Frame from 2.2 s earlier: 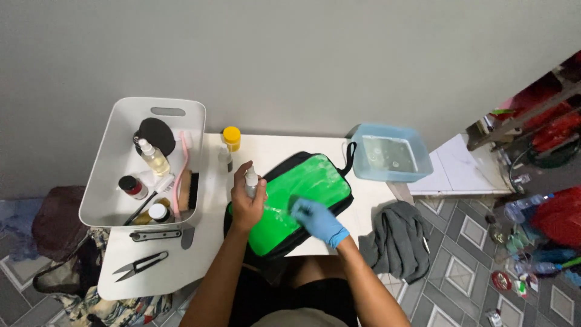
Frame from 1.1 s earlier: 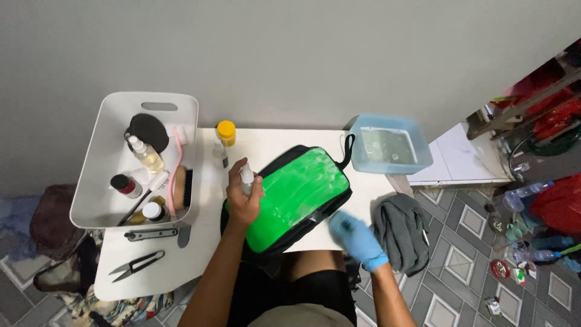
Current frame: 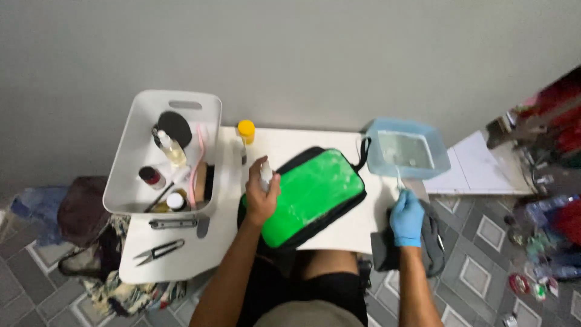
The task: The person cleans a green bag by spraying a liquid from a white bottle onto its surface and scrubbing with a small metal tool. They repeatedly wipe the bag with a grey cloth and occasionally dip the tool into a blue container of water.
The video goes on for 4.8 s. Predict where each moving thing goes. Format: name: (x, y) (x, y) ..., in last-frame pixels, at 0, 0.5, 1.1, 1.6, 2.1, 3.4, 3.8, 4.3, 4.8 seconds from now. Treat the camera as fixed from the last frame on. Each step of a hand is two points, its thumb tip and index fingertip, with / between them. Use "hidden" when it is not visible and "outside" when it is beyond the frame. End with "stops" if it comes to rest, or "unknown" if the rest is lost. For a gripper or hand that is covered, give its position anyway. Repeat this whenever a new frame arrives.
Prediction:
small white spray bottle: (266, 176) (270, 180) (271, 181) (271, 181) (270, 181) (302, 200) (296, 205) (271, 195) (263, 193)
small clear-handled toothbrush: (399, 182) (357, 205) (349, 218) (366, 210) (389, 204) (313, 194) (305, 197) (275, 183) (265, 179)
grey cloth: (427, 240) (427, 240) (427, 240) (427, 240) (427, 240) (427, 240) (427, 240) (402, 237) (351, 180)
left hand: (280, 182)/(268, 165) (280, 179)/(269, 162) (280, 180)/(269, 163) (281, 182)/(270, 165) (280, 179)/(269, 162) (315, 209)/(308, 194) (313, 212)/(309, 200) (285, 198)/(281, 191) (278, 191)/(274, 186)
right hand: (406, 203)/(403, 197) (364, 219)/(360, 212) (361, 227)/(354, 218) (376, 231)/(369, 219) (385, 226)/(384, 214) (325, 222)/(317, 208) (314, 230)/(309, 221) (396, 238)/(404, 224) (319, 189)/(318, 167)

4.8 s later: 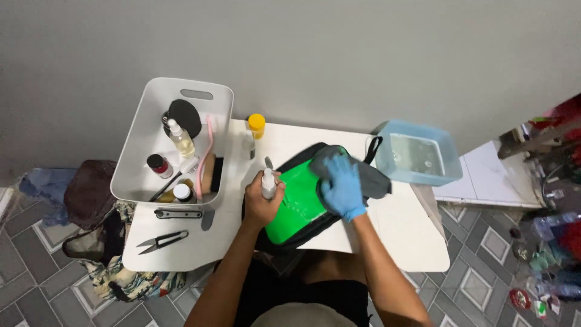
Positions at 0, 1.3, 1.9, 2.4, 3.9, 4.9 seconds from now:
small clear-handled toothbrush: (271, 170) (274, 168) (274, 167) (279, 171) (406, 146) (345, 219)
grey cloth: (358, 174) (306, 194) (302, 203) (396, 221) (410, 221) (410, 221)
right hand: (324, 182)/(324, 160) (307, 213)/(302, 194) (305, 218)/(300, 204) (390, 225)/(405, 205) (412, 149)/(410, 147) (359, 232)/(354, 223)

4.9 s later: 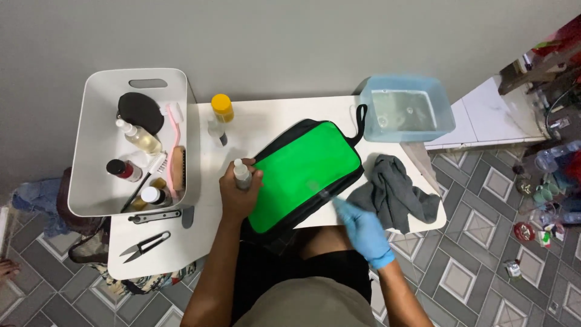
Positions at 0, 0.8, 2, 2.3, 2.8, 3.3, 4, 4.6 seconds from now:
small clear-handled toothbrush: (328, 196) (362, 175) (359, 169) (347, 189) (327, 202) (351, 177) (311, 207) (407, 127)
right hand: (343, 208)/(337, 199) (363, 198)/(358, 190) (386, 187)/(377, 183) (366, 204)/(362, 206) (352, 203)/(349, 203) (362, 196)/(360, 195) (339, 209)/(335, 207) (410, 146)/(409, 138)

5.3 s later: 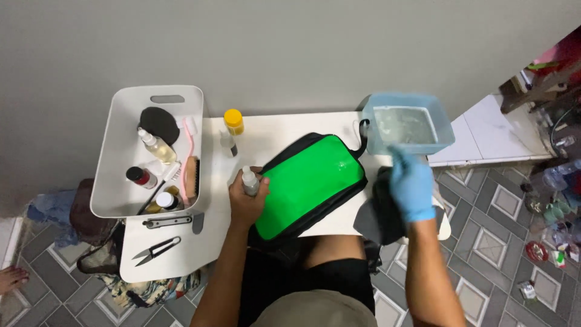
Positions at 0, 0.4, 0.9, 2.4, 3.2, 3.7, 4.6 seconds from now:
small clear-handled toothbrush: (389, 145) (344, 173) (327, 181) (342, 188) (328, 191) (338, 177) (400, 129)
right hand: (398, 158)/(392, 149) (358, 189)/(351, 180) (341, 195)/(337, 188) (353, 204)/(347, 194) (337, 208)/(330, 199) (340, 198)/(333, 189) (408, 135)/(408, 133)

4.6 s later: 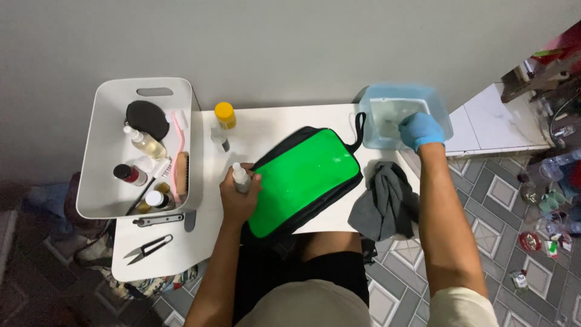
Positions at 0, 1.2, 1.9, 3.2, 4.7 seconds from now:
small clear-handled toothbrush: (395, 123) (301, 166) (272, 183) (344, 165) (348, 177)
right hand: (404, 128)/(403, 126) (311, 175)/(302, 163) (293, 188)/(282, 178) (347, 179)/(346, 179) (352, 191)/(350, 190)

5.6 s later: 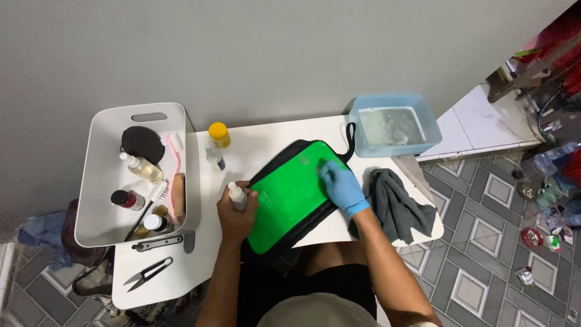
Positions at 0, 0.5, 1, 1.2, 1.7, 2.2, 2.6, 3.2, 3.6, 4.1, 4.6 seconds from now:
small clear-handled toothbrush: (317, 169) (317, 157) (285, 186) (288, 182) (305, 171) (304, 217) (341, 185) (350, 190) (334, 202) (343, 200) (349, 187)
right hand: (328, 171)/(328, 170) (322, 171)/(322, 170) (299, 192)/(297, 189) (303, 190)/(303, 189) (308, 184)/(310, 182) (323, 216)/(321, 213) (348, 205)/(350, 200) (352, 207)/(354, 202) (349, 210)/(347, 206) (354, 212)/(350, 209) (351, 203)/(351, 203)

